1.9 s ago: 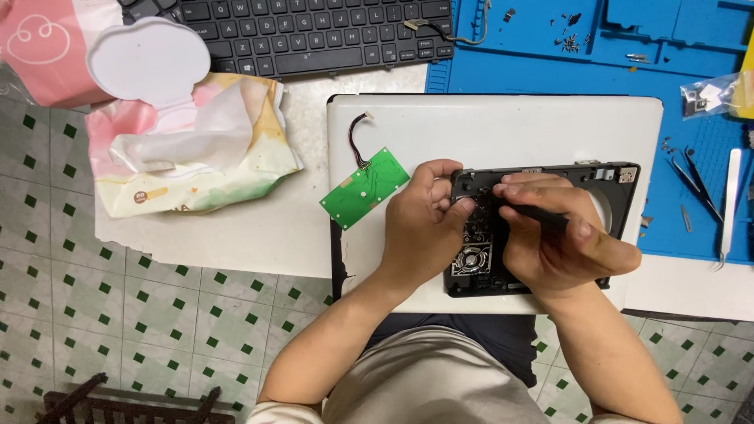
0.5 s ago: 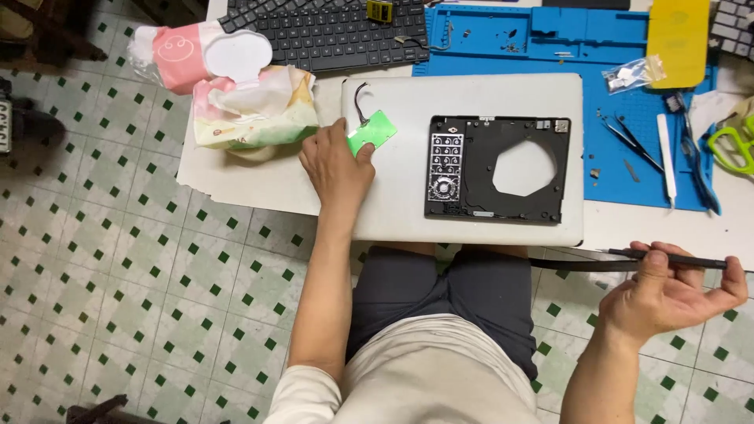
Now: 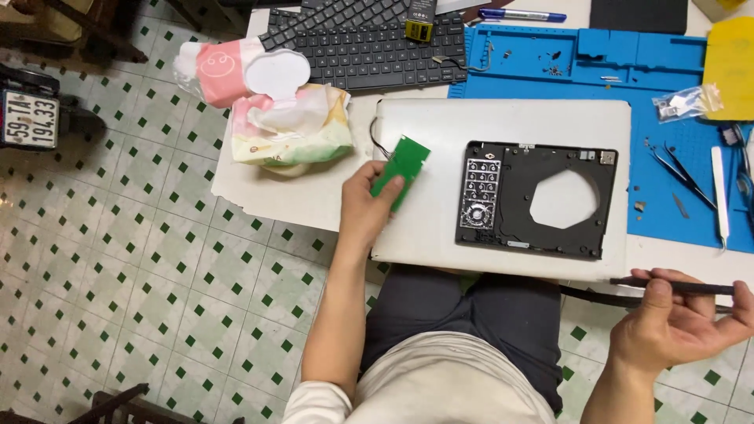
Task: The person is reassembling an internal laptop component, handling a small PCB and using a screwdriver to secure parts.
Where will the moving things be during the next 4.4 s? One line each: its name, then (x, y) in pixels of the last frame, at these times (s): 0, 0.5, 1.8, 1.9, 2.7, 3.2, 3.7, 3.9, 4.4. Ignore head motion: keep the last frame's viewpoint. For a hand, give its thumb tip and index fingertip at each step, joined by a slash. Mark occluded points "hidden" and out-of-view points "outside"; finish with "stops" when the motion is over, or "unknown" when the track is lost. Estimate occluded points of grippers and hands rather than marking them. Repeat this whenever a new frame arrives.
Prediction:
green circuit board with cable: (401, 172) (440, 190) (462, 192) (468, 194) (479, 195) (475, 189) (501, 225) (492, 229) (483, 222)
black precision screwdriver: (676, 286) (616, 282) (599, 268) (598, 267) (595, 264) (595, 261) (532, 257) (524, 252) (513, 250)
left hand: (399, 180)/(398, 174) (437, 213)/(439, 192) (453, 212)/(450, 204) (457, 213)/(454, 202) (464, 211)/(462, 202) (462, 205)/(458, 197) (485, 207)/(483, 217) (481, 203)/(484, 216) (472, 218)/(470, 207)
right hand: (663, 273)/(735, 287) (602, 277)/(662, 262) (588, 269)/(624, 247) (590, 268)/(624, 246) (585, 265)/(621, 243) (586, 261)/(620, 238) (517, 270)/(508, 250) (502, 258)/(496, 266) (494, 247)/(490, 255)

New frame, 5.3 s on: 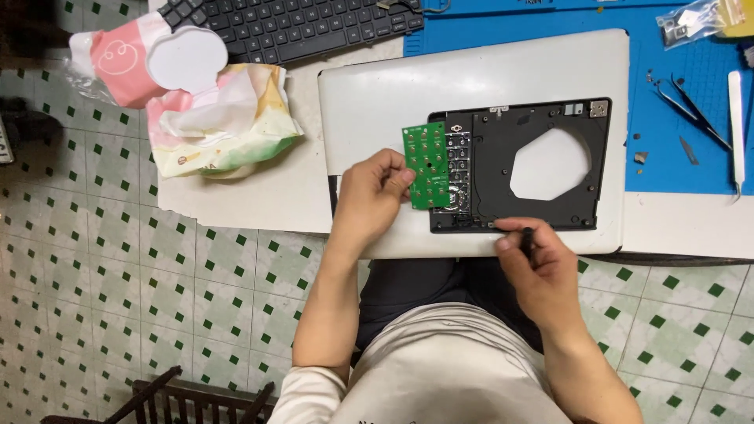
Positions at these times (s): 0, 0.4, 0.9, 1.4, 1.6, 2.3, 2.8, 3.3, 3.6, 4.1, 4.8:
green circuit board with cable: (426, 166) (448, 170) (452, 173) (447, 170) (434, 156) (420, 151) (416, 149) (426, 156) (398, 144) (447, 168) (449, 173)
black precision screwdriver: (527, 240) (551, 238) (549, 241) (550, 242) (551, 241) (550, 253) (546, 260) (548, 258) (552, 250) (549, 249) (546, 249)
left hand: (409, 172)/(414, 178) (431, 175)/(432, 180) (436, 178)/(437, 182) (432, 178)/(425, 184) (420, 167)/(412, 174) (408, 161)/(404, 160) (407, 156)/(404, 157) (413, 167)/(407, 168) (386, 158)/(380, 158) (430, 176)/(422, 177) (435, 179)/(431, 179)
right hand: (500, 243)/(499, 223) (524, 238)/(521, 224) (523, 239)/(520, 224) (525, 239)/(522, 224) (525, 239)/(522, 224) (523, 244)/(519, 233) (518, 255)/(515, 238) (521, 250)/(520, 235) (524, 243)/(523, 230) (522, 241)/(520, 229) (518, 241)/(517, 228)

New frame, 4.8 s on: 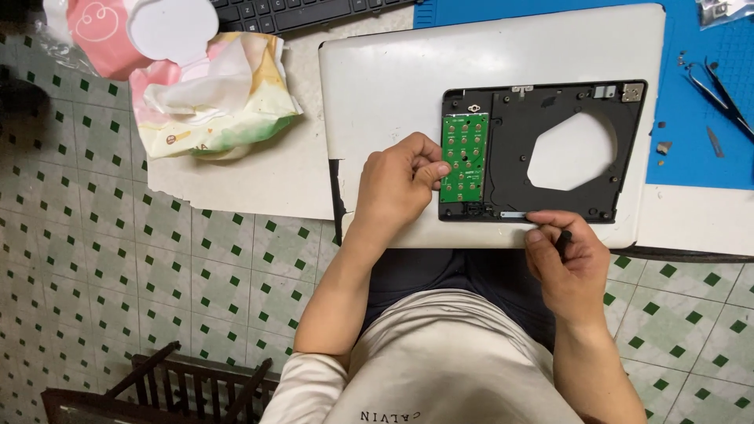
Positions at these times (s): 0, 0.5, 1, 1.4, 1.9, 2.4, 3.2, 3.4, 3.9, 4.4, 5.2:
green circuit board with cable: (463, 158) (463, 159) (460, 158) (463, 158) (463, 157) (463, 157) (473, 158) (472, 158) (468, 227) (446, 236) (472, 166)
black precision screwdriver: (562, 241) (561, 241) (560, 242) (558, 243) (559, 243) (558, 241) (561, 238) (559, 238) (552, 260) (548, 248) (550, 227)
left hand: (447, 164)/(442, 164) (444, 166)/(435, 167) (442, 163)/(436, 164) (449, 166)/(434, 161) (454, 168)/(438, 146) (460, 172)/(440, 144) (452, 158)/(448, 162) (449, 157)/(449, 160) (474, 214)/(473, 209) (475, 244)/(486, 227) (449, 168)/(451, 145)
right hand: (532, 232)/(531, 218) (531, 233)/(531, 217) (530, 235)/(530, 218) (530, 235)/(529, 219) (529, 234)/(529, 218) (529, 234)/(530, 217) (531, 227)/(531, 214) (530, 227)/(529, 215) (516, 250)/(505, 232) (508, 241)/(493, 231) (533, 197)/(527, 194)

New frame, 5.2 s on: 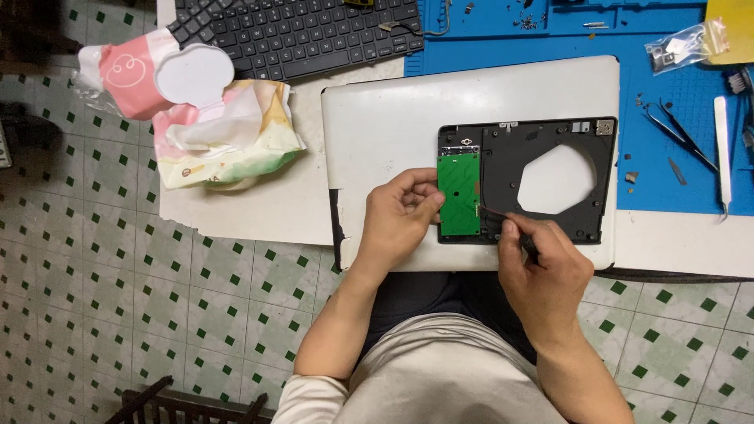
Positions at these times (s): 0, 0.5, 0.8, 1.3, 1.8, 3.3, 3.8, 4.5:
green circuit board with cable: (458, 194) (456, 185) (462, 183) (467, 181) (465, 181) (469, 188) (469, 188) (455, 190)
black precision screwdriver: (530, 249) (509, 238) (514, 236) (517, 235) (515, 235) hidden hidden hidden
left hand: (438, 196)/(439, 175) (437, 187)/(433, 161) (444, 187)/(440, 162) (447, 184)/(444, 157) (446, 182)/(435, 155) (453, 177)/(450, 169) (453, 177)/(452, 171) (439, 180)/(434, 178)
right hand: (514, 221)/(508, 219) (504, 212)/(501, 203) (509, 211)/(508, 200) (514, 210)/(511, 204) (513, 210)/(508, 204) (500, 205)/(482, 179) (505, 210)/(484, 189) (628, 266)/(636, 228)

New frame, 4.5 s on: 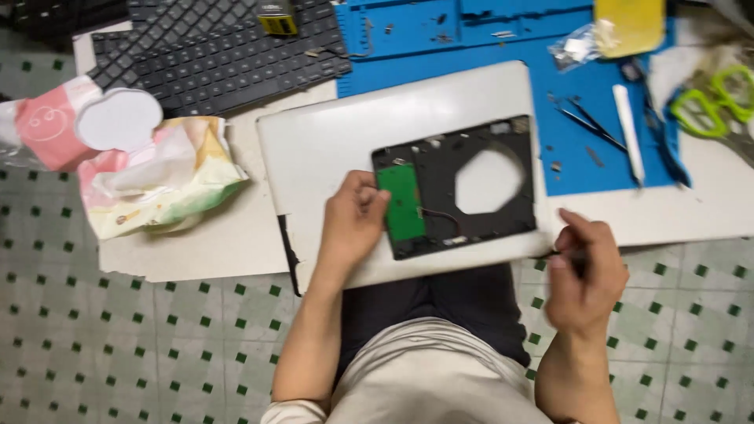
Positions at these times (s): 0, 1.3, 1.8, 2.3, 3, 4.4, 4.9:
green circuit board with cable: (401, 201) (396, 203) (393, 200) (392, 202) (392, 201) (365, 167) (365, 167)
black precision screwdriver: hidden (641, 76) (622, 74) (623, 67) (628, 65) (503, 126) (496, 166)
left hand: (384, 194)/(379, 192) (375, 197)/(372, 199) (372, 199)/(372, 195) (370, 202)/(367, 199) (371, 201)/(370, 196) (442, 170)/(445, 158) (433, 170)/(440, 166)
right hand: (561, 251)/(563, 214) (638, 76)/(691, 48) (607, 83)/(655, 49) (604, 74)/(665, 41) (607, 73)/(673, 40) (494, 126)/(553, 83) (486, 169)/(556, 163)

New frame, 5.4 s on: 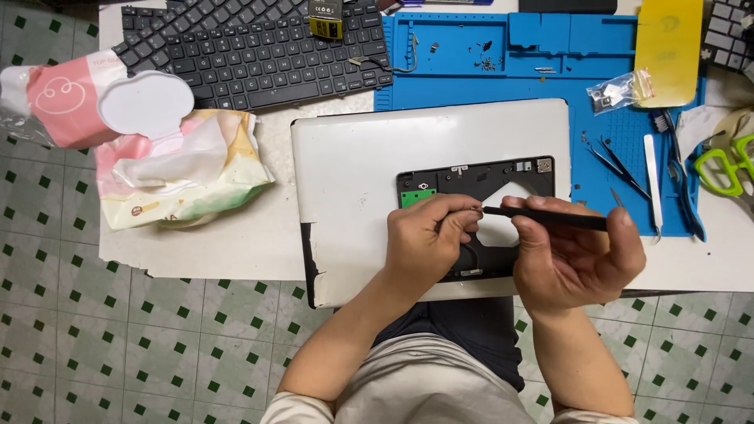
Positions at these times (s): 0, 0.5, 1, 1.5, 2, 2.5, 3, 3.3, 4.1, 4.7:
green circuit board with cable: (416, 198) (416, 198) (416, 198) (423, 222) (418, 223) stops
black precision screwdriver: (547, 217) (534, 203) (519, 197) (481, 194) (472, 195) (470, 202) (465, 193) (461, 194) (462, 201) (458, 195)
left hand: (469, 208)/(476, 204) (458, 200)/(464, 198) (401, 195)/(401, 181) (416, 212)/(406, 214) stops
right hand: (524, 212)/(616, 220) (508, 201)/(595, 193) (504, 198)/(577, 188) (472, 202)/(522, 190) (464, 200)/(510, 192) (461, 206)/(508, 195) (460, 202)/(495, 181) (462, 202)/(493, 183) (451, 206)/(479, 193) (448, 203)/(482, 184)

